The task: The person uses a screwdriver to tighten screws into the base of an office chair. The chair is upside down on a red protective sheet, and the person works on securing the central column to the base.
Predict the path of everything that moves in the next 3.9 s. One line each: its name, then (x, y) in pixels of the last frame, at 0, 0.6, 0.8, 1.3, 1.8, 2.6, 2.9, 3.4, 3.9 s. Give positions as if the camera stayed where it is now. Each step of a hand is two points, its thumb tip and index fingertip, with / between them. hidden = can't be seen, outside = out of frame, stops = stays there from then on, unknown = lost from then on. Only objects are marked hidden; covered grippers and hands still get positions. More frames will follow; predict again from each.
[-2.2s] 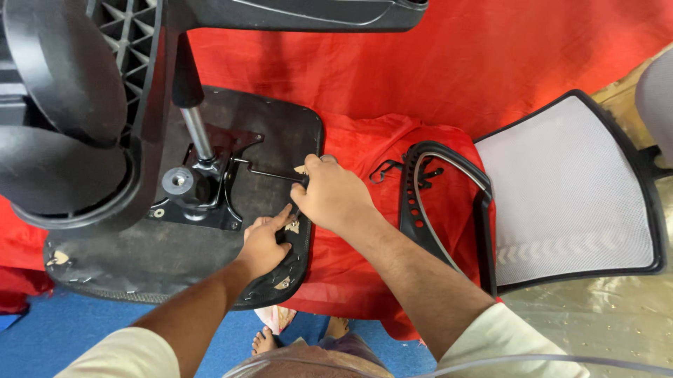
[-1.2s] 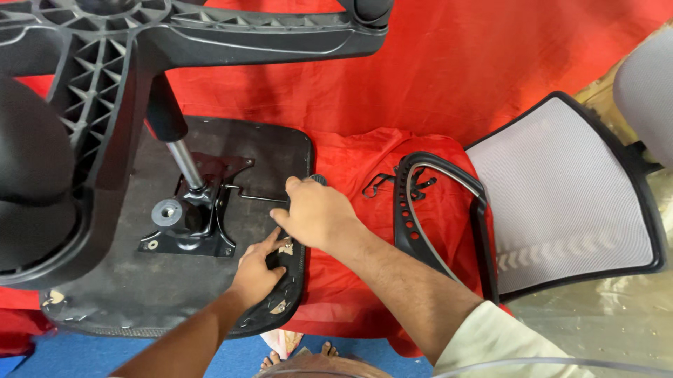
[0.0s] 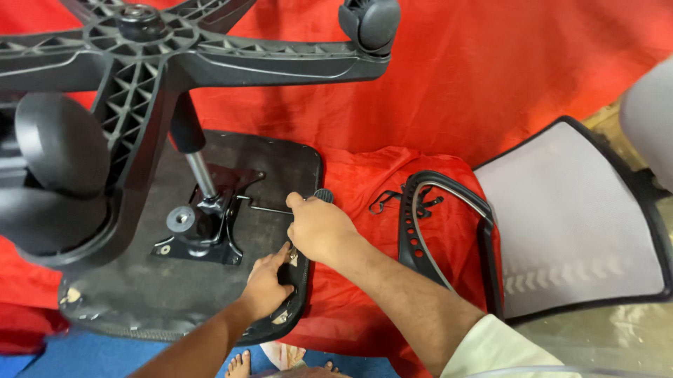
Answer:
right hand: (296, 226)/(298, 209) (293, 221)/(300, 206) (287, 219)/(300, 210) (286, 214)/(300, 208) (291, 226)/(302, 209) (292, 225)/(301, 210) (294, 231)/(295, 208) (291, 225)/(296, 201) (292, 224)/(297, 203)

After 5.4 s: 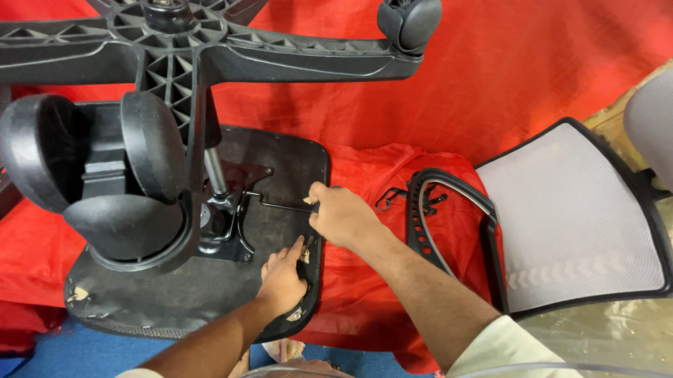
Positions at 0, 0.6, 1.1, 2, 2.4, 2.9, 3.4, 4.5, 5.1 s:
black-handled screwdriver: (316, 210) (318, 206) (319, 207) (317, 211) (316, 212) (315, 216) (315, 218) stops
left hand: (301, 283)/(300, 236) (299, 283)/(301, 236) (302, 283)/(299, 236) (302, 281)/(297, 237) (299, 280)/(296, 238) (298, 281)/(296, 240) (299, 282)/(293, 240) (304, 281)/(290, 242) (306, 286)/(288, 244)
right hand: (313, 213)/(315, 198) (315, 211)/(327, 208) (315, 213)/(329, 205) (313, 215)/(318, 206) (314, 217)/(313, 196) (315, 222)/(316, 198) (317, 225)/(315, 195) (320, 217)/(314, 196) (317, 218)/(313, 206)

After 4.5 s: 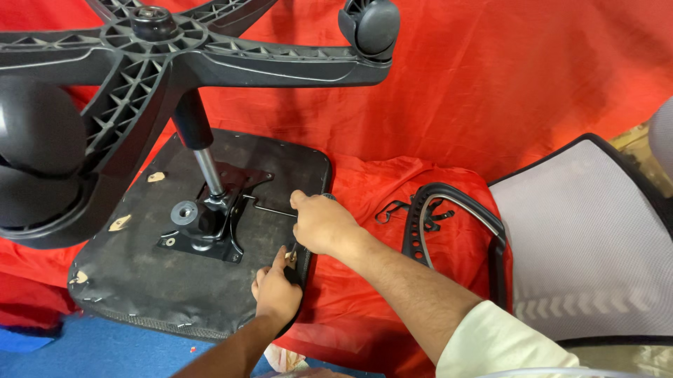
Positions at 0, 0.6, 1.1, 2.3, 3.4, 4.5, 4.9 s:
right hand: (298, 224)/(297, 203) (295, 225)/(294, 213) (289, 221)/(292, 205) (292, 224)/(304, 217) (287, 232)/(304, 216) (297, 232)/(296, 214) (299, 238)/(303, 217)

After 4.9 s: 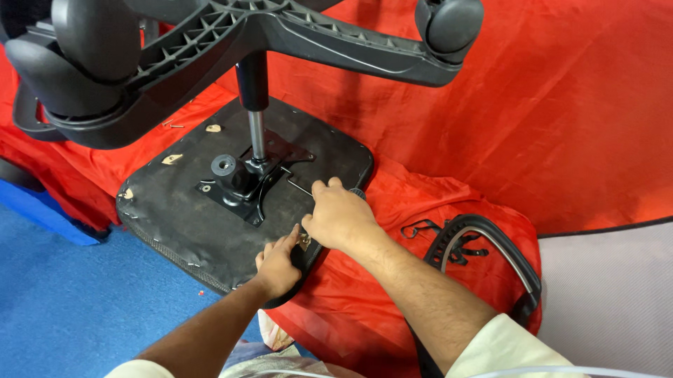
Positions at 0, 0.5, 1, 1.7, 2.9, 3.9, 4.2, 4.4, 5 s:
left hand: (295, 274)/(297, 225) (291, 272)/(302, 227) (283, 275)/(302, 228) stops
right hand: (311, 219)/(322, 201) (311, 219)/(326, 199) (308, 216)/(321, 193) (315, 216)/(323, 204) (309, 209)/(332, 201) (313, 206)/(325, 197) (319, 211)/(326, 203) (315, 205)/(329, 202) (304, 210)/(324, 198)

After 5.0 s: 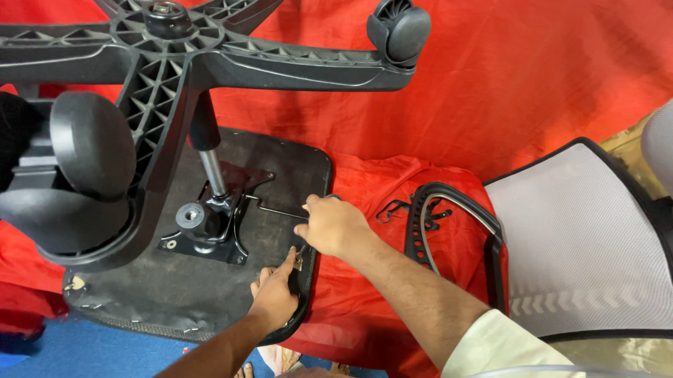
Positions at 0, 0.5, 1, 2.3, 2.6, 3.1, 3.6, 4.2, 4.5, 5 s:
right hand: (300, 231)/(313, 212) (315, 231)/(301, 217) (315, 233)/(309, 206) (304, 225)/(308, 214) (311, 234)/(310, 210) (304, 230)/(298, 206) (315, 235)/(307, 215) (310, 233)/(313, 219) (303, 233)/(312, 213) (303, 236)/(312, 217)

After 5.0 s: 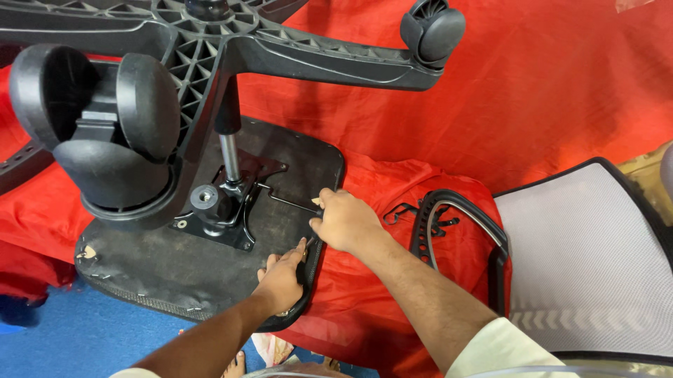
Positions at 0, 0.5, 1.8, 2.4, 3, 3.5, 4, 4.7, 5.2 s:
right hand: (315, 224)/(325, 207) (316, 220)/(327, 210) (318, 222)/(322, 199) (312, 217)/(315, 196) (318, 218)/(323, 203) (319, 215)/(317, 202) (325, 215)/(328, 205) (321, 222)/(325, 207) (316, 224)/(322, 214)

